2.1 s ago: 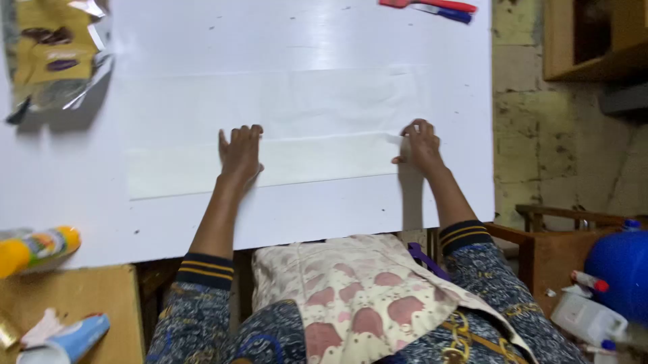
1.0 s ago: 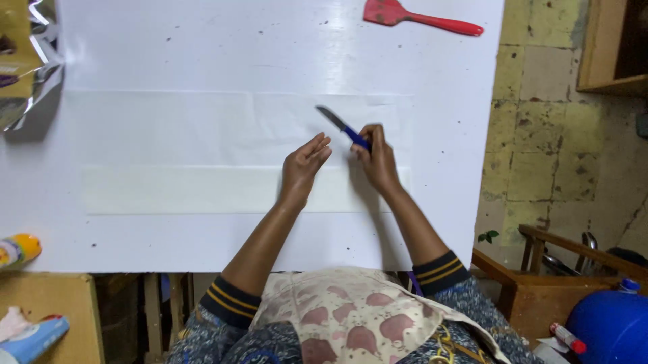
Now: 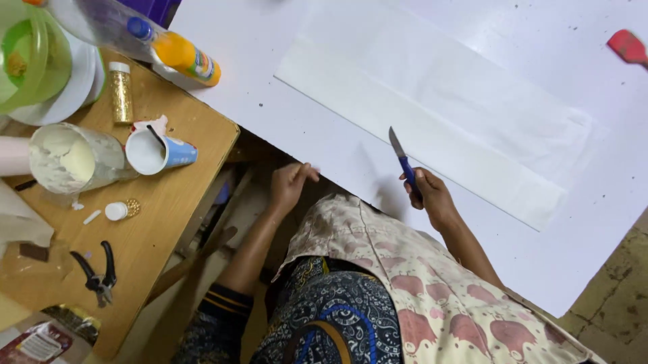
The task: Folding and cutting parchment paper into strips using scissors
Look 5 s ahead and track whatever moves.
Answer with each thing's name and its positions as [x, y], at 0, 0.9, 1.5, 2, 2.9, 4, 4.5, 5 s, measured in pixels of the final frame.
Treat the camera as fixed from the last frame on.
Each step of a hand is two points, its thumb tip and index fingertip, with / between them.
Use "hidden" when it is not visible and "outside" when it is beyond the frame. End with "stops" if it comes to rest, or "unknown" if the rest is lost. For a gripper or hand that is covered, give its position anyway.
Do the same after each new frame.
blue-handled knife: [404, 162] [416, 191] [508, 202] [576, 232] [577, 246] [509, 211] [492, 198] [466, 181]
large parchment paper sheet: [435, 116] [435, 116] [435, 116] [435, 116] [482, 121] [489, 127] [465, 116] [452, 105]
left hand: [311, 163]/[318, 179] [400, 171]/[396, 164] [449, 186]/[462, 182] [498, 194]/[529, 165] [538, 226]/[551, 229] [552, 221]/[560, 223] [487, 187]/[509, 195] [461, 167]/[480, 177]
right hand: [418, 171]/[403, 176] [424, 198]/[411, 203] [501, 213]/[501, 205] [555, 241]/[562, 231] [554, 249]/[554, 238] [487, 218]/[489, 205] [473, 210]/[478, 197] [454, 197]/[457, 183]

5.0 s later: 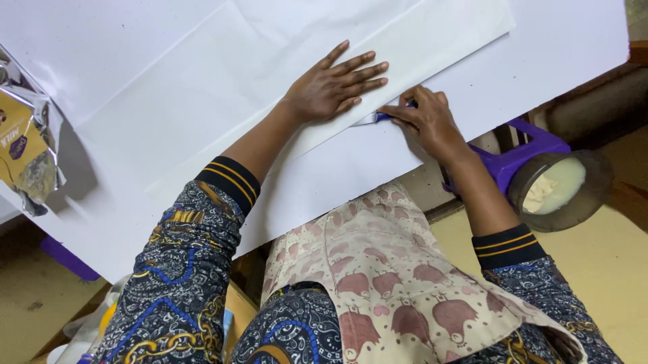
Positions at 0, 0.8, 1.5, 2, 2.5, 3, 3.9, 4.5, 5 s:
blue-handled knife: [378, 117] [318, 147] [292, 171] [291, 166] [291, 171] [263, 198] [284, 200] [495, 77] [536, 35]
large parchment paper sheet: [283, 71] [264, 81] [256, 101] [246, 102] [251, 108] [249, 117] [286, 66] [310, 33] [310, 33]
long parchment paper strip: hidden hidden hidden hidden hidden hidden hidden [275, 106] [352, 149]
left hand: [362, 100]/[388, 79] [283, 155]/[300, 132] [310, 130]/[331, 106] [277, 159]/[292, 136] [271, 174]/[284, 150] [271, 174]/[284, 151] [273, 163]/[275, 133] [243, 182]/[271, 167] [356, 150]/[345, 130]
right hand: [394, 117]/[379, 106] [335, 147]/[322, 141] [306, 171]/[290, 165] [305, 164]/[290, 158] [309, 165]/[288, 165] [281, 196]/[260, 192] [295, 201]/[288, 189] [506, 97]/[505, 78] [552, 50]/[550, 33]

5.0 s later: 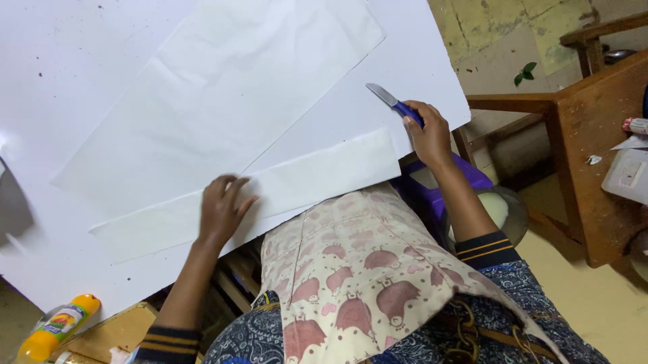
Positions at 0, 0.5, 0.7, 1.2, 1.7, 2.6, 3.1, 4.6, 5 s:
blue-handled knife: [396, 104] [431, 112] [435, 106] [422, 99] [423, 96] [409, 128] [410, 129] [351, 163] [311, 184]
long parchment paper strip: [253, 194] [262, 184] [264, 178] [266, 179] [267, 176] [273, 173] [273, 172] [264, 175] [259, 182]
left hand: [257, 195]/[247, 178] [322, 150]/[319, 130] [313, 139]/[311, 135] [315, 140]/[323, 128] [308, 136]/[329, 132] [378, 143]/[395, 124] [376, 141]/[394, 121] [305, 180]/[321, 160] [301, 179]/[318, 160]
right hand: [409, 116]/[406, 103] [441, 124]/[439, 109] [448, 116]/[444, 101] [439, 104]/[431, 91] [440, 96]/[429, 90] [424, 127]/[412, 121] [427, 125]/[409, 121] [364, 165]/[359, 162] [326, 183]/[311, 178]

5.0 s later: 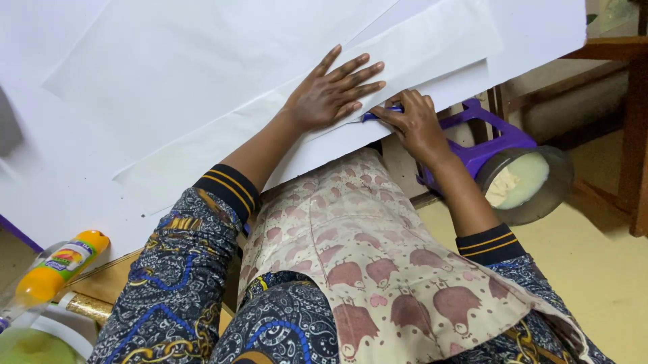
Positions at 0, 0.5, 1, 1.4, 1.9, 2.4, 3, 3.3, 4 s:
blue-handled knife: [369, 116] [324, 140] [330, 115] [302, 133] [268, 160] [266, 157] [224, 190] [206, 200] [231, 204]
long parchment paper strip: [309, 106] [296, 111] [301, 89] [305, 88] [303, 88] [301, 83] [284, 97] [279, 97] [294, 81]
left hand: [363, 105]/[387, 82] [350, 112]/[374, 85] [298, 118]/[318, 94] [297, 119]/[316, 95] [293, 120]/[313, 97] [232, 162]/[251, 145] [226, 163]/[246, 144] [224, 164]/[245, 142] [229, 168]/[246, 146]
right hand: [387, 116]/[370, 107] [348, 137]/[324, 129] [352, 110]/[331, 103] [326, 132]/[302, 124] [291, 157]/[266, 152] [288, 154]/[270, 149] [246, 188]/[223, 184] [238, 205]/[204, 195] [243, 200]/[235, 192]

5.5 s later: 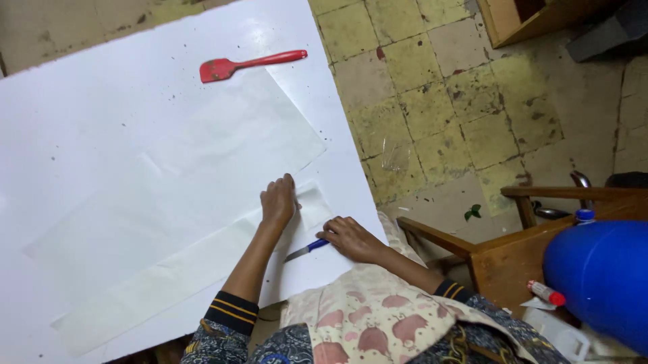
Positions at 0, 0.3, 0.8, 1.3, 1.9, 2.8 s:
long parchment paper strip: [192, 273] [202, 262] [259, 158] outside outside outside
left hand: [299, 207]/[292, 191] [296, 204]/[290, 197] [242, 160]/[242, 149] outside outside outside
right hand: [334, 244]/[323, 238] [344, 213]/[333, 204] [412, 101]/[399, 92] outside outside outside

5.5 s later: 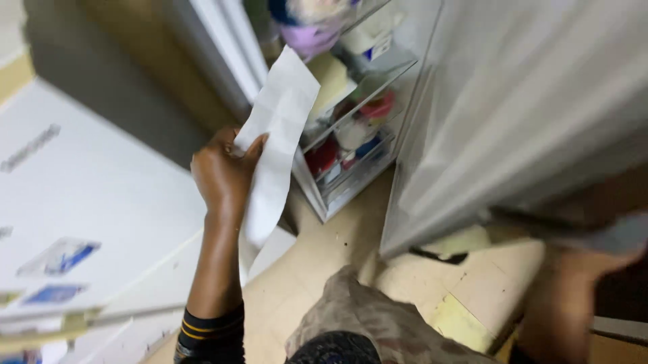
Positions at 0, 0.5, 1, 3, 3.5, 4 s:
long parchment paper strip: [273, 142] [322, 13] outside hidden [322, 191] [321, 124]
grey refrigerator door: [506, 131] [505, 75] [503, 11] stops
left hand: [261, 137]/[243, 137] [307, 11]/[288, 8] outside unknown

